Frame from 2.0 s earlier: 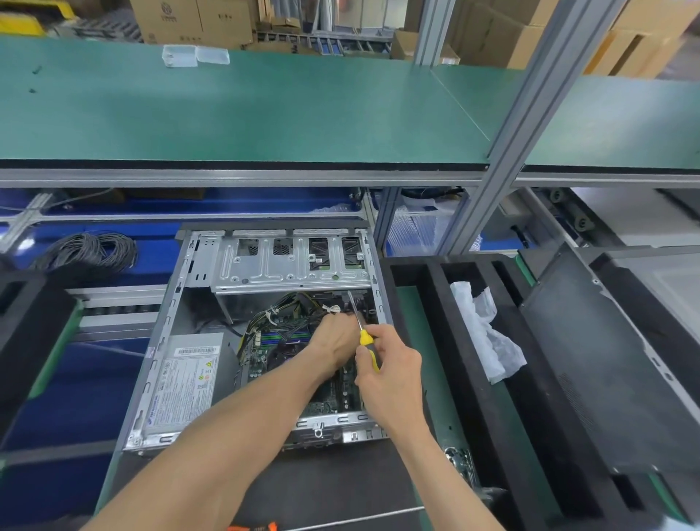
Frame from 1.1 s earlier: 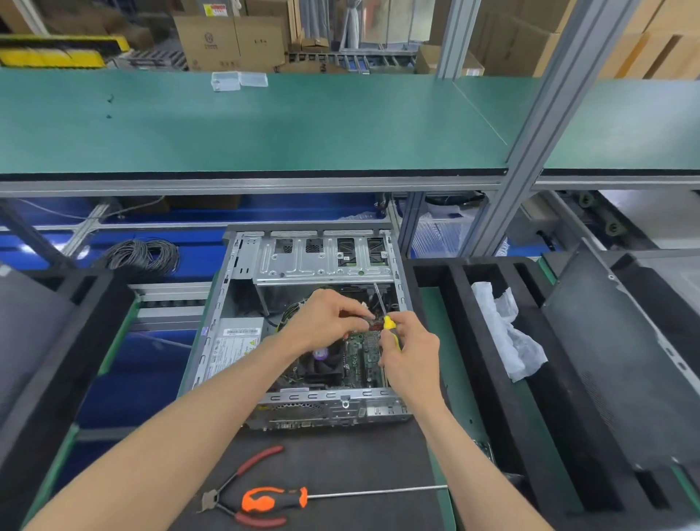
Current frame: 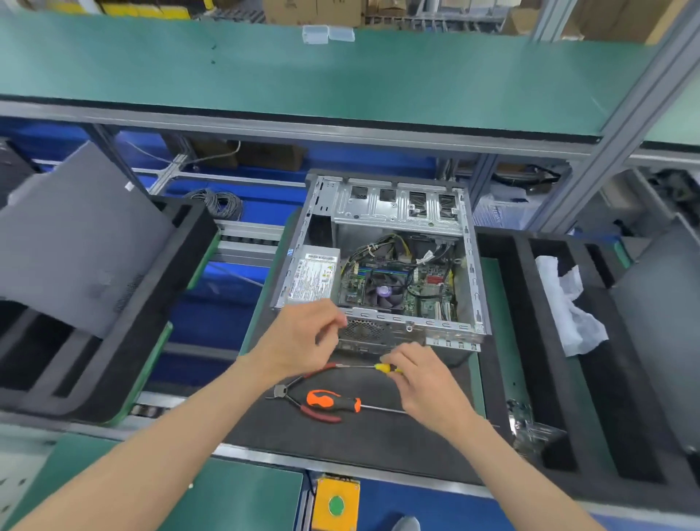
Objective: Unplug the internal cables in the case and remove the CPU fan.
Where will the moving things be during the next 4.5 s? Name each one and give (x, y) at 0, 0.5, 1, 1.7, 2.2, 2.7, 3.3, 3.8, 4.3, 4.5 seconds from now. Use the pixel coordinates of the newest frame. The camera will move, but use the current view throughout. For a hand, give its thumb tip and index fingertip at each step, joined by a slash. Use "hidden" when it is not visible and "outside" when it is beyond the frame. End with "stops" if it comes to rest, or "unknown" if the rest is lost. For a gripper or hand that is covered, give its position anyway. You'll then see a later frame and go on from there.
small yellow-handled screwdriver: (383, 368) (386, 384) stops
red-handled cutting pliers: (303, 394) (311, 391) (296, 379) (417, 256) (452, 279) (449, 275) (423, 273) stops
left hand: (329, 324)/(340, 323) (305, 373)/(301, 365) (280, 358)/(285, 352) (406, 241)/(409, 268) (411, 245)/(424, 235) (425, 260)/(427, 247) (418, 254)/(420, 258) stops
right hand: (394, 373)/(385, 362) (394, 383)/(383, 374) (352, 367)/(345, 357) (442, 267)/(434, 275) (440, 253)/(452, 260) (438, 266)/(436, 253) (407, 286)/(434, 273) (412, 283)/(435, 269) (418, 284)/(432, 269) (421, 282)/(422, 273)

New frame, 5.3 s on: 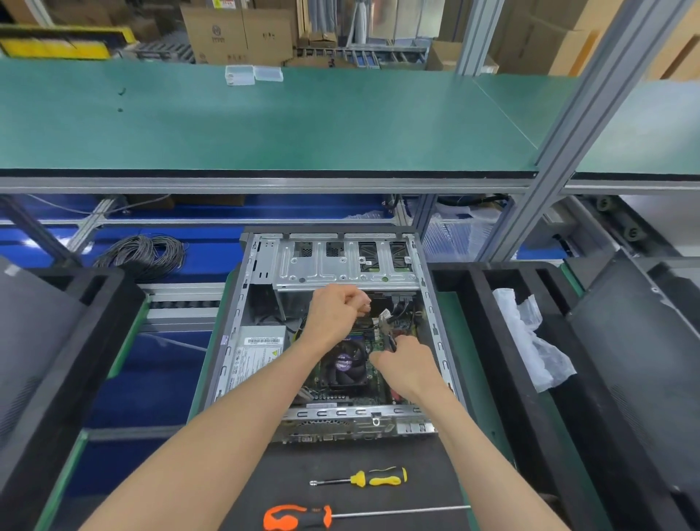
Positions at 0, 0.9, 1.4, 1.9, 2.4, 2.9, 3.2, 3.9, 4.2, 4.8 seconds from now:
red-handled cutting pliers: (389, 339) (371, 336) (345, 330) (340, 323) (338, 322) (358, 334) (355, 333) (362, 347) (368, 347) (334, 411)
white cable tie: hidden hidden (323, 325) (324, 325) (324, 324) (324, 325) (327, 318) (491, 319) hidden hidden
left hand: (361, 296)/(369, 301) (323, 307)/(316, 307) (320, 310)/(314, 308) (321, 309)/(317, 306) (317, 307)/(315, 311) (314, 307)/(316, 308) (309, 305)/(312, 311) (460, 270)/(471, 238) (362, 285)/(364, 299) (327, 334)/(333, 338)
right hand: (373, 352)/(386, 359) (360, 352)/(373, 342) (348, 340)/(358, 324) (349, 343)/(355, 326) (355, 341)/(350, 336) (363, 348)/(372, 321) (364, 346)/(371, 312) (362, 361)/(373, 339) (370, 366)/(380, 349) (346, 426)/(338, 374)

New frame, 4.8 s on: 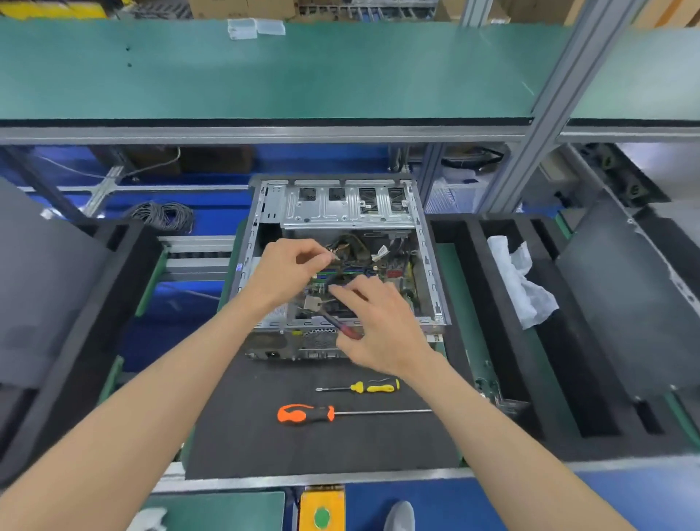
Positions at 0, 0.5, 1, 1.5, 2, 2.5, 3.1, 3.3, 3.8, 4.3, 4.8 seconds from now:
red-handled cutting pliers: (334, 317) (297, 386) (320, 371) stops
black SATA cable with white tag: (381, 254) (381, 254) (381, 254) (381, 253) (390, 247) (392, 245) (382, 245) (383, 248) (386, 244) stops
left hand: (327, 255)/(333, 260) (304, 294)/(308, 298) (333, 273)/(337, 273) (379, 251)/(376, 241) (393, 234)/(398, 239) (394, 240)/(395, 247) (377, 236)/(381, 247) (376, 237)/(379, 248) (376, 231)/(377, 226) (376, 229)/(369, 209) (377, 231)/(371, 209)
right hand: (344, 328)/(337, 287) (294, 398)/(293, 365) (320, 332)/(324, 341) (395, 247)/(410, 241) (401, 238)/(388, 241) (403, 233)/(389, 242) (401, 236)/(389, 244) (405, 241)/(391, 249) stops

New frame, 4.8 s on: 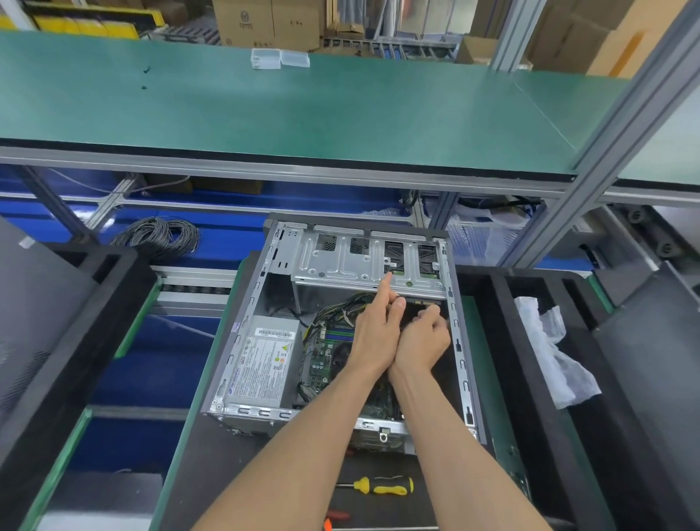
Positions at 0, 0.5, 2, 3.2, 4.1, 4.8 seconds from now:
black SATA cable with white tag: (411, 311) (390, 285) (412, 320) (417, 327) (487, 307) (521, 324)
left hand: (400, 297)/(393, 269) (385, 248)/(388, 264) (359, 319)/(365, 308) (353, 313)/(356, 316) (427, 302)/(438, 314) (530, 308)/(541, 304)
right hand: (431, 310)/(412, 315) (414, 258)/(398, 271) (442, 284)/(438, 305) (445, 284)/(439, 299) (553, 266)/(526, 274) (571, 347)/(564, 344)

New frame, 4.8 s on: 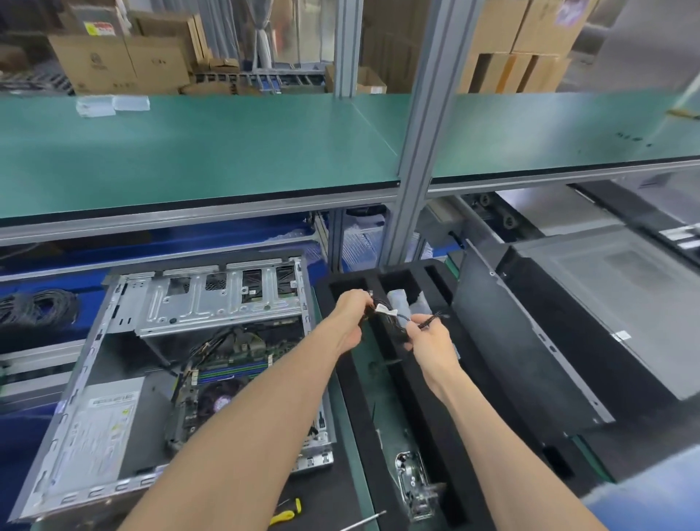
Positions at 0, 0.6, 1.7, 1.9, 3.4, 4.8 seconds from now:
small yellow-handled screwdriver: (282, 515) (282, 515) (282, 515) (258, 517) (264, 352) (266, 349)
black SATA cable with white tag: (394, 315) (395, 348) (395, 348) (395, 348) hidden hidden
left hand: (371, 304)/(377, 298) (248, 287)/(259, 291) (153, 379)/(165, 381) (152, 379)/(165, 381) (217, 432)/(210, 376) (217, 426)/(208, 374)
right hand: (410, 328)/(407, 327) (290, 323)/(287, 315) (190, 455)/(183, 442) outside/(234, 521) (241, 348)/(251, 353) (250, 355)/(248, 356)

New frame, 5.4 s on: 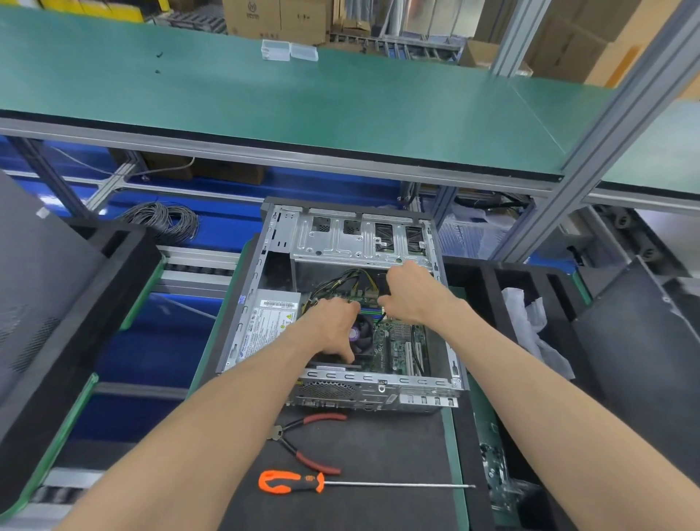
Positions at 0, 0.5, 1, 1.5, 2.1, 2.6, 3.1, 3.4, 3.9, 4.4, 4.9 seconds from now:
small yellow-handled screwdriver: (386, 312) (384, 312) (385, 310) (382, 311) (380, 304) (378, 306) (381, 301) (385, 311) (385, 310) (390, 305) (398, 320)
right hand: (384, 294)/(400, 296) (378, 291)/(395, 297) (378, 287)/(399, 294) (367, 287)/(389, 290) (390, 295)/(386, 304) (379, 297)/(386, 305) (386, 299)/(384, 306) (380, 293)/(395, 293) (377, 292)/(394, 293) (388, 295)/(391, 298) (394, 322)/(397, 324)

